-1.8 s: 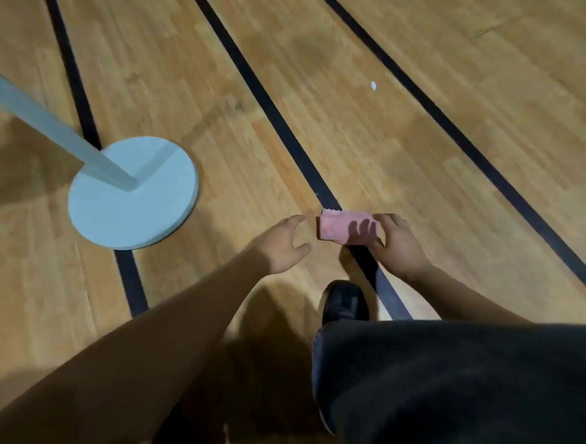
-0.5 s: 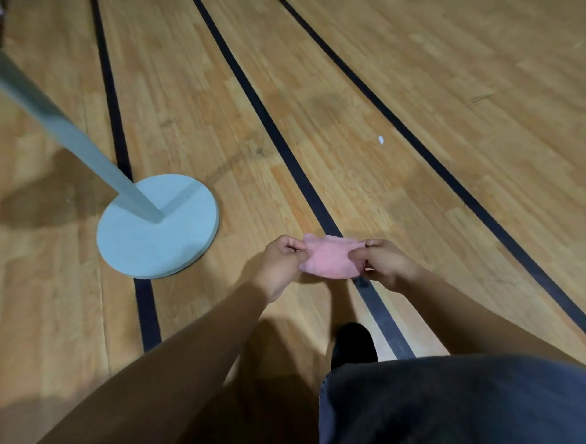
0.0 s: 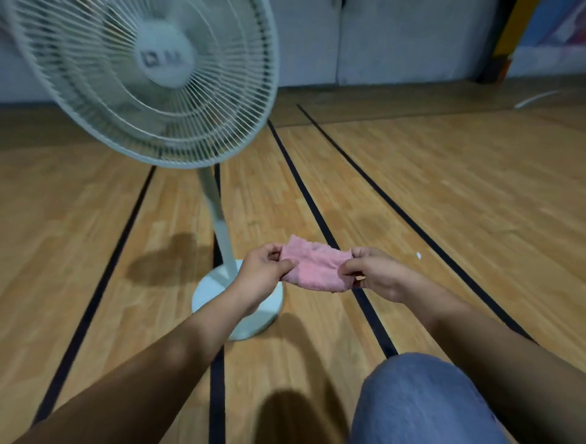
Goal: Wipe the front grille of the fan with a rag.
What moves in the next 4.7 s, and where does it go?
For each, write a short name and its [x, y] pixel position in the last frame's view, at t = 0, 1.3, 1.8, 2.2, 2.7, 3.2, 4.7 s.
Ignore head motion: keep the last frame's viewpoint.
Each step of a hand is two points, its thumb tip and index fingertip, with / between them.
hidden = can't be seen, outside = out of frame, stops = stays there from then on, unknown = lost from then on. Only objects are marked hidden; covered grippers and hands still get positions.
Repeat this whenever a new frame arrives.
pink rag: [317, 265] [266, 182] [245, 170] [244, 167] [245, 170] [255, 185] [316, 264]
left hand: [294, 263]/[292, 254] [132, 157]/[123, 159] [142, 146]/[135, 138] [117, 127]/[139, 129] [113, 132]/[128, 130] [97, 145]/[117, 142] [143, 225]/[167, 213]
right hand: [341, 276]/[347, 267] [270, 166]/[287, 149] [250, 159]/[251, 125] [247, 129]/[249, 121] [251, 131]/[253, 123] [261, 140]/[262, 131] [308, 244]/[304, 223]

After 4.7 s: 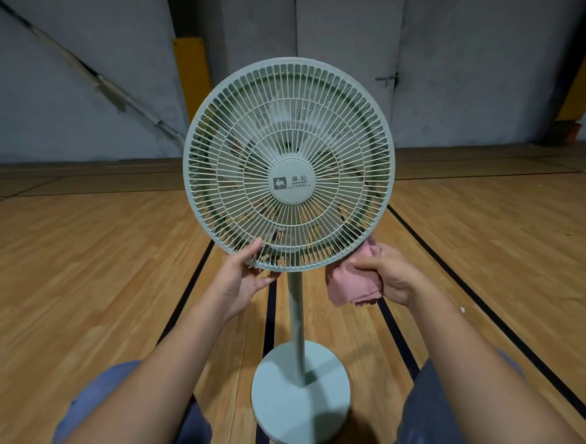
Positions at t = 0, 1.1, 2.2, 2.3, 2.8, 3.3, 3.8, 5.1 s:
pink rag: [353, 277] [307, 308] [289, 89] [280, 67] [257, 92] [281, 156] [283, 62] [289, 80]
left hand: [265, 242]/[272, 238] [292, 285]/[295, 290] [198, 112]/[195, 113] [213, 99]/[210, 101] [227, 101]/[225, 124] [227, 103]/[222, 129] [227, 104]/[223, 128] [208, 102]/[226, 126]
right hand: [349, 264]/[347, 252] [298, 289]/[314, 285] [302, 106]/[296, 88] [302, 85]/[294, 65] [272, 126]/[274, 99] [284, 184]/[291, 161] [303, 86]/[298, 77] [317, 107]/[304, 94]

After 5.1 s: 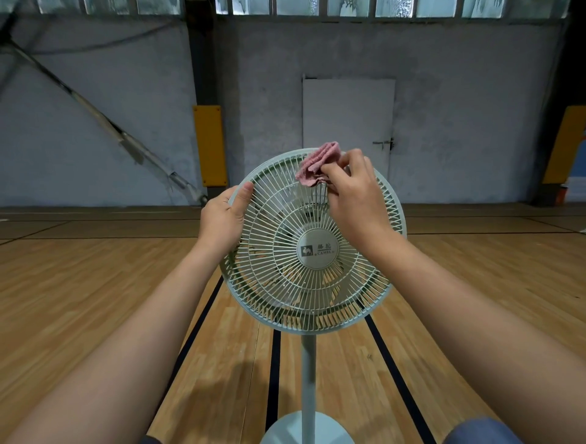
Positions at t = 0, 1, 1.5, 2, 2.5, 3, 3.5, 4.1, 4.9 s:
pink rag: [318, 164] [326, 176] [332, 174] [321, 227] [352, 168] [339, 219] [358, 211] [354, 217] [388, 215]
right hand: [340, 186]/[330, 175] [344, 191]/[338, 184] [350, 194]/[342, 182] [333, 249]/[330, 233] [372, 186]/[363, 178] [350, 240]/[346, 226] [367, 230]/[366, 218] [364, 236]/[360, 225] [396, 235]/[393, 221]

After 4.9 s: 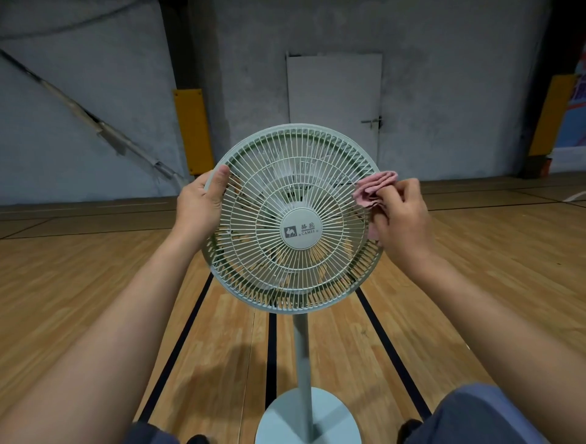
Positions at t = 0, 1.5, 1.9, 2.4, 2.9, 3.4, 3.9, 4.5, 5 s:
pink rag: [374, 190] [367, 223] [376, 221] [343, 229] [381, 253] [323, 236] [339, 266] [339, 275] [322, 260]
left hand: [224, 161]/[235, 186] [221, 236]/[234, 249] [226, 246]/[235, 272] [249, 261]/[260, 277] [246, 263]/[257, 283] [252, 264]/[263, 284] [248, 262]/[261, 280] [259, 269]/[210, 240] [259, 270]/[215, 240]
right hand: [382, 210]/[378, 196] [365, 238]/[367, 228] [370, 246]/[375, 225] [355, 259]/[352, 229] [373, 280]/[379, 257] [328, 269]/[328, 237] [345, 292]/[340, 266] [343, 305]/[339, 279] [329, 289]/[324, 263]

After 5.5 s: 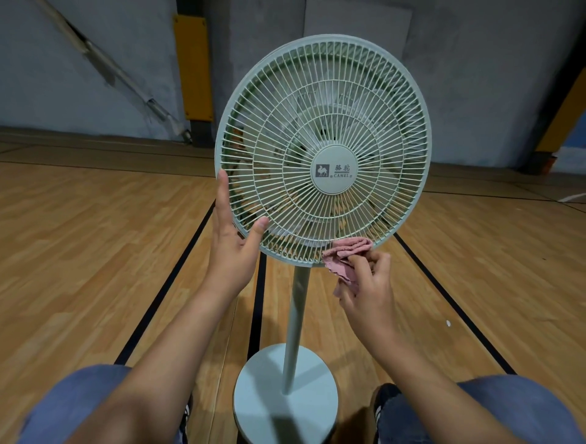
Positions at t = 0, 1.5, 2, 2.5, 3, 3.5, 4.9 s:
pink rag: [345, 257] [328, 232] [313, 231] [304, 262] [310, 203] [280, 265] [280, 240]
left hand: [264, 219]/[221, 173] [264, 216]/[218, 171] [256, 214]/[219, 170] [257, 213]/[220, 169] [254, 214]/[218, 170] [232, 205]/[227, 183] [221, 201]/[229, 185]
right hand: [342, 284]/[342, 261] [330, 251]/[328, 231] [317, 253]/[314, 231] [308, 279]/[303, 264] [318, 227]/[320, 197] [291, 291]/[281, 270] [290, 265]/[284, 236]

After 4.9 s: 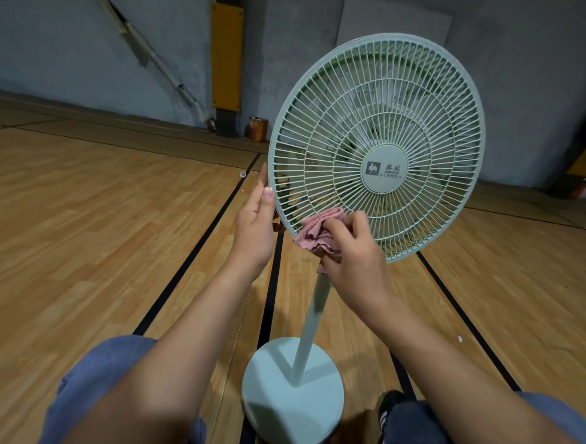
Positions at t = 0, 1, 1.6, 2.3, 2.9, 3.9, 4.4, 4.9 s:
pink rag: [319, 233] [296, 235] [352, 172] [291, 214] [362, 156] [339, 181] [311, 167] [302, 154]
left hand: [267, 189]/[274, 175] [245, 179]/[271, 170] [246, 183]/[271, 171] [243, 184]/[272, 177] [298, 216]/[288, 197] [303, 224]/[292, 194] stops
right hand: [326, 260]/[324, 230] [310, 260]/[301, 233] [359, 200]/[359, 168] [302, 237]/[297, 206] [372, 182]/[368, 151] [364, 199]/[350, 169] [338, 189]/[325, 155] [326, 172]/[314, 143]

